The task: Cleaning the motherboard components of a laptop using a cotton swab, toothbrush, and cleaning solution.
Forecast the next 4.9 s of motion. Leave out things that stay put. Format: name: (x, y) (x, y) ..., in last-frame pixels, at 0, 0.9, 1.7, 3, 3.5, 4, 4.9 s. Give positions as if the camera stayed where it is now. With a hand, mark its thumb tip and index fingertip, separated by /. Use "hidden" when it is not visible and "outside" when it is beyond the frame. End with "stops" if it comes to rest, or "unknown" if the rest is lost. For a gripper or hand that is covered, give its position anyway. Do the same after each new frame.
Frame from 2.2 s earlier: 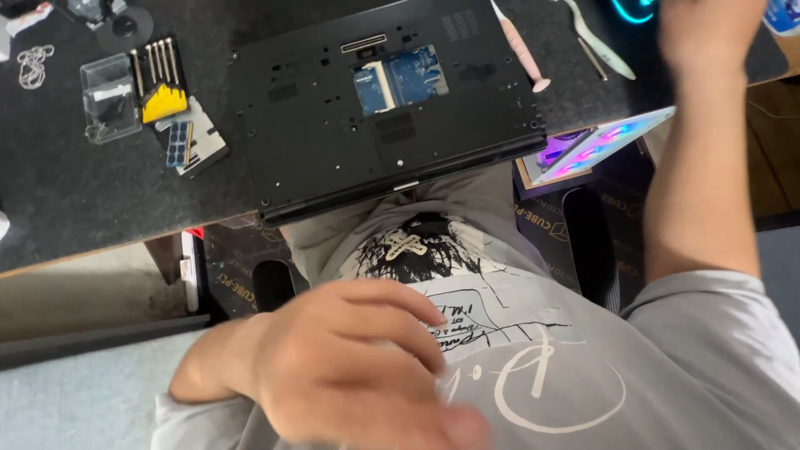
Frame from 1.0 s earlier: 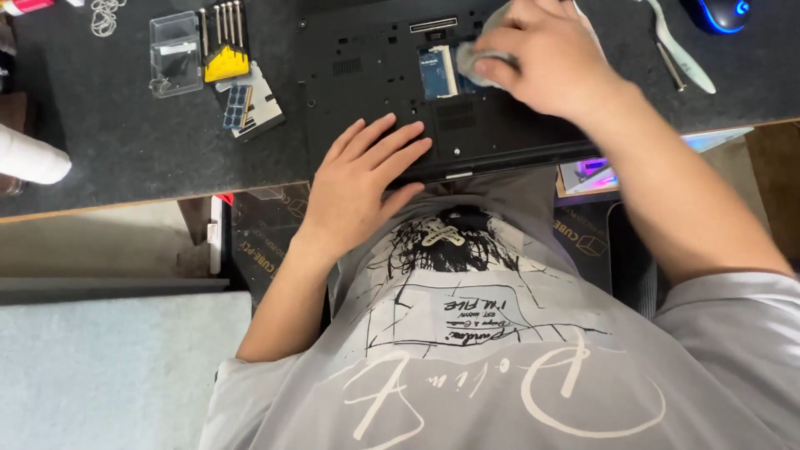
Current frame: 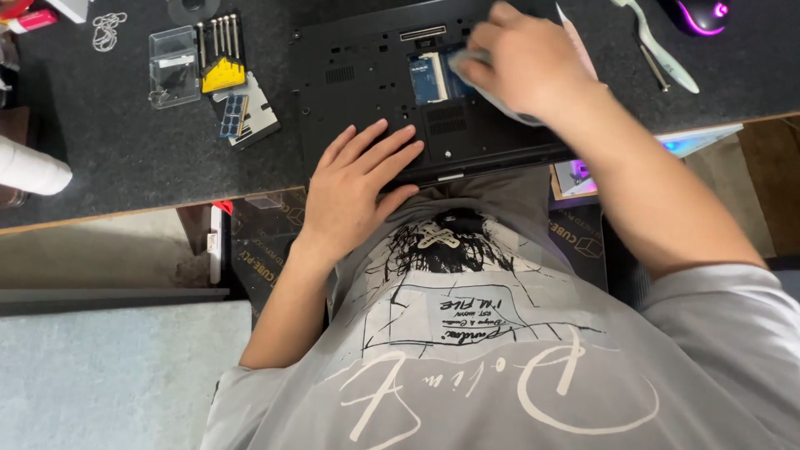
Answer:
gray cleaning cloth: (485, 77) (536, 57) (581, 19) (584, 75) (684, 63) (794, 51) (794, 51)
left hand: (417, 183)/(420, 144) (416, 182)/(421, 145) (416, 182)/(421, 144) (417, 182)/(422, 145) (420, 184)/(423, 147) (415, 185)/(422, 146) (307, 186)/(306, 165)
right hand: (462, 63)/(473, 50) (444, 70)/(444, 64) (499, 53)/(480, 47) (498, 88)/(488, 85) unknown

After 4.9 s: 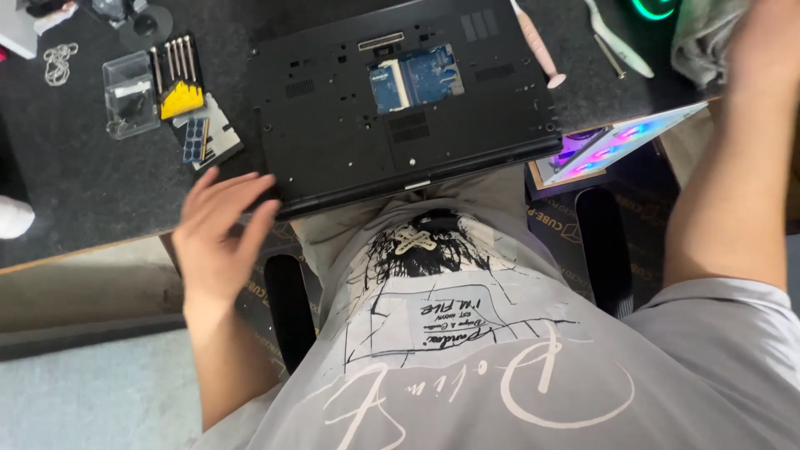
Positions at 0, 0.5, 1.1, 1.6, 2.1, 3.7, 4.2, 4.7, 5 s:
clear spray bottle with blue nozzle: outside outside (616, 145) (505, 181) (549, 160) outside outside outside hidden
pink and white toothbrush: (534, 40) (534, 40) (534, 40) (534, 40) (534, 40) (534, 40) (534, 40) outside (483, 62)
left hand: (277, 203)/(273, 182) (311, 197)/(298, 165) (367, 203)/(360, 160) (369, 203)/(373, 170) (369, 204)/(373, 171) (344, 199)/(360, 160) (355, 205)/(347, 169) stops

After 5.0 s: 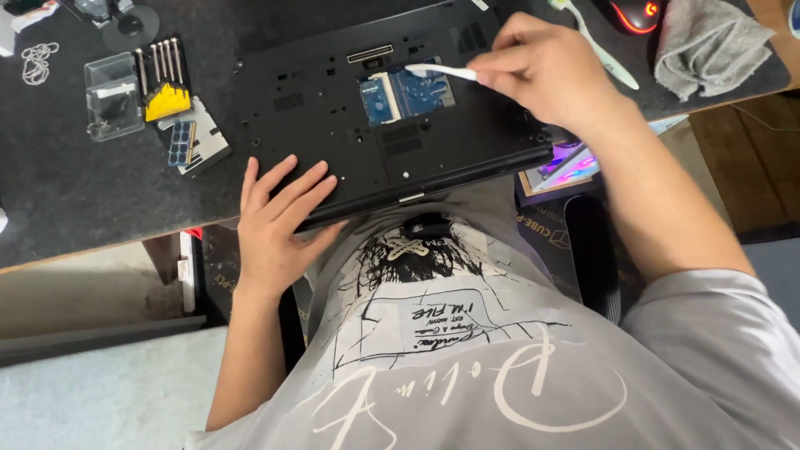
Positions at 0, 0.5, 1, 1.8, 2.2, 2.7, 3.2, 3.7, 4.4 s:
black laptop: (392, 115) (396, 117) (400, 113) (399, 111) (404, 114) (406, 110) (411, 103) (405, 107) (395, 112)
pink and white toothbrush: (475, 75) (472, 84) (485, 90) (490, 67) (483, 73) (458, 83) (475, 92) (469, 119) (480, 80)
left hand: (345, 213)/(334, 181) (347, 214)/(338, 183) (379, 234)/(379, 216) (338, 218)/(328, 199) (351, 228)/(352, 224) (444, 264)/(451, 240) (409, 246)/(437, 212) (345, 245)/(360, 207) (292, 221)/(289, 187)
right hand: (484, 80)/(471, 70) (479, 91)/(469, 78) (496, 107)/(480, 100) (490, 76)/(478, 64) (493, 82)/(484, 72) (459, 90)/(459, 90) (476, 102)/(474, 99) (473, 120)/(463, 110) (486, 83)/(470, 66)

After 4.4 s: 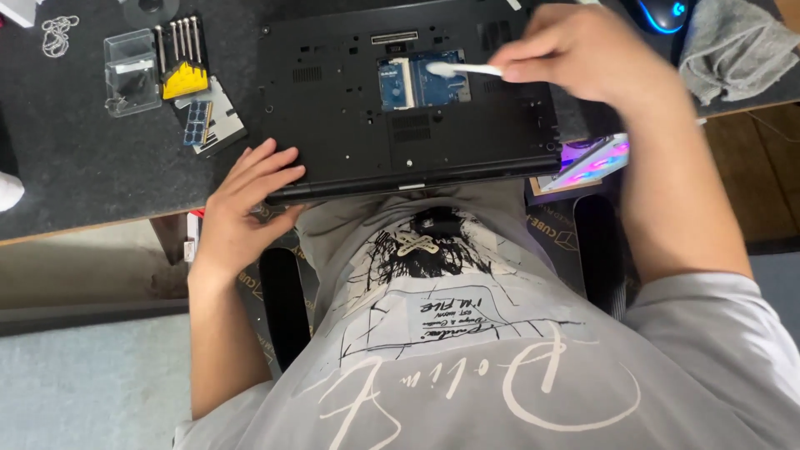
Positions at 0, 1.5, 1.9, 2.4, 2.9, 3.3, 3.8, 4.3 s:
pink and white toothbrush: (498, 71) (490, 78) (506, 83) (482, 89) (502, 98) (471, 88) (506, 79) (509, 46)
left hand: (302, 205)/(300, 170) (319, 198)/(298, 167) (320, 199)/(300, 168) (329, 203)/(306, 174) (344, 212)/(322, 189) (348, 215)/(329, 196) stops
right hand: (503, 75)/(489, 56) (503, 86)/(490, 69) (514, 90)/(500, 74) (497, 94)/(485, 77) (507, 98)/(494, 90) (483, 94)/(476, 89) (513, 80)/(504, 70) (518, 51)/(500, 47)

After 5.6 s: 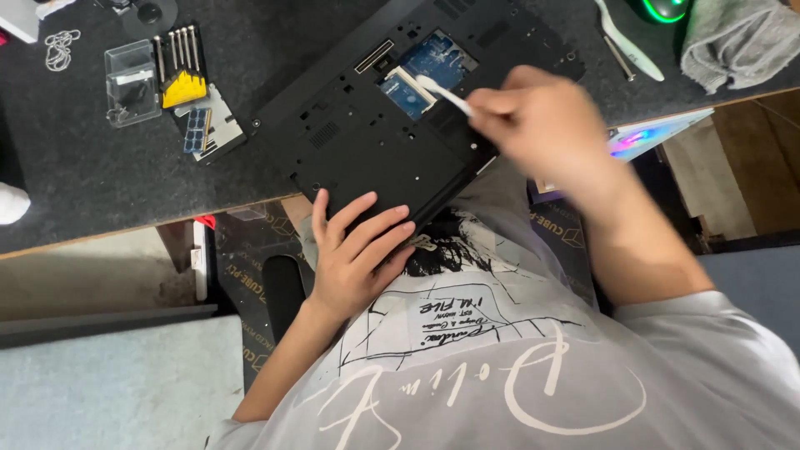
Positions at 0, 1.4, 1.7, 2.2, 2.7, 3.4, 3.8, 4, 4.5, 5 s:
black laptop: (422, 100) (423, 99) (423, 97) (422, 100) (425, 102) (409, 114) stops
pink and white toothbrush: (471, 111) (437, 117) (434, 120) (430, 114) (459, 115) (438, 66) (454, 65) (447, 76) (438, 63) (453, 82)
left hand: (412, 240)/(410, 229) (412, 236)/(411, 228) (413, 236)/(411, 227) (413, 235)/(412, 229) (414, 237)/(413, 229) (330, 236)/(323, 218) (305, 223)/(298, 207) (305, 221)/(298, 207) (302, 221)/(301, 209) (304, 222)/(304, 211)
right hand: (475, 110)/(468, 106) (447, 121)/(452, 126) (444, 122)/(447, 124) (442, 117)/(446, 117) (462, 119)/(451, 119) (450, 61)/(434, 56) (459, 61)/(438, 63) (451, 68)/(433, 67) (449, 59)/(433, 56) (463, 82)/(443, 89)

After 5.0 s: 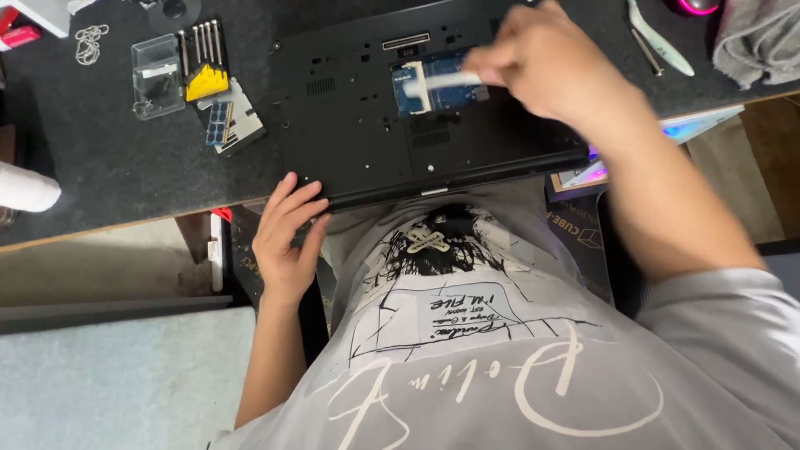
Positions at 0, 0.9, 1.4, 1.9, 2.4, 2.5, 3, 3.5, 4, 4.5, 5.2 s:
black laptop: (428, 105) (428, 103) (429, 106) (430, 104) (429, 104) (430, 104) (430, 105) (425, 103) (423, 106) (421, 104) (444, 103)
pink and white toothbrush: (475, 77) (468, 143) (461, 145) (458, 135) (472, 119) (458, 135) (480, 145) (506, 102) (536, 106) (545, 70) (475, 99)
left hand: (324, 217)/(324, 206) (373, 208)/(369, 193) (381, 213)/(375, 201) (382, 211)/(376, 200) (379, 211)/(374, 200) (379, 211)/(374, 200) (375, 210)/(370, 180) (357, 216)/(358, 177) (336, 195)/(338, 164) (335, 197)/(336, 165) (452, 268)/(470, 257)
right hand: (485, 78)/(464, 85) (467, 251)/(458, 147) (455, 169)/(450, 135) (464, 149)/(452, 125) (479, 137)/(469, 115) (459, 158)/(448, 139) (502, 159)/(485, 138) (531, 124)/(513, 109) (558, 121)/(536, 105) (562, 91)/(539, 70) (477, 113)/(469, 95)

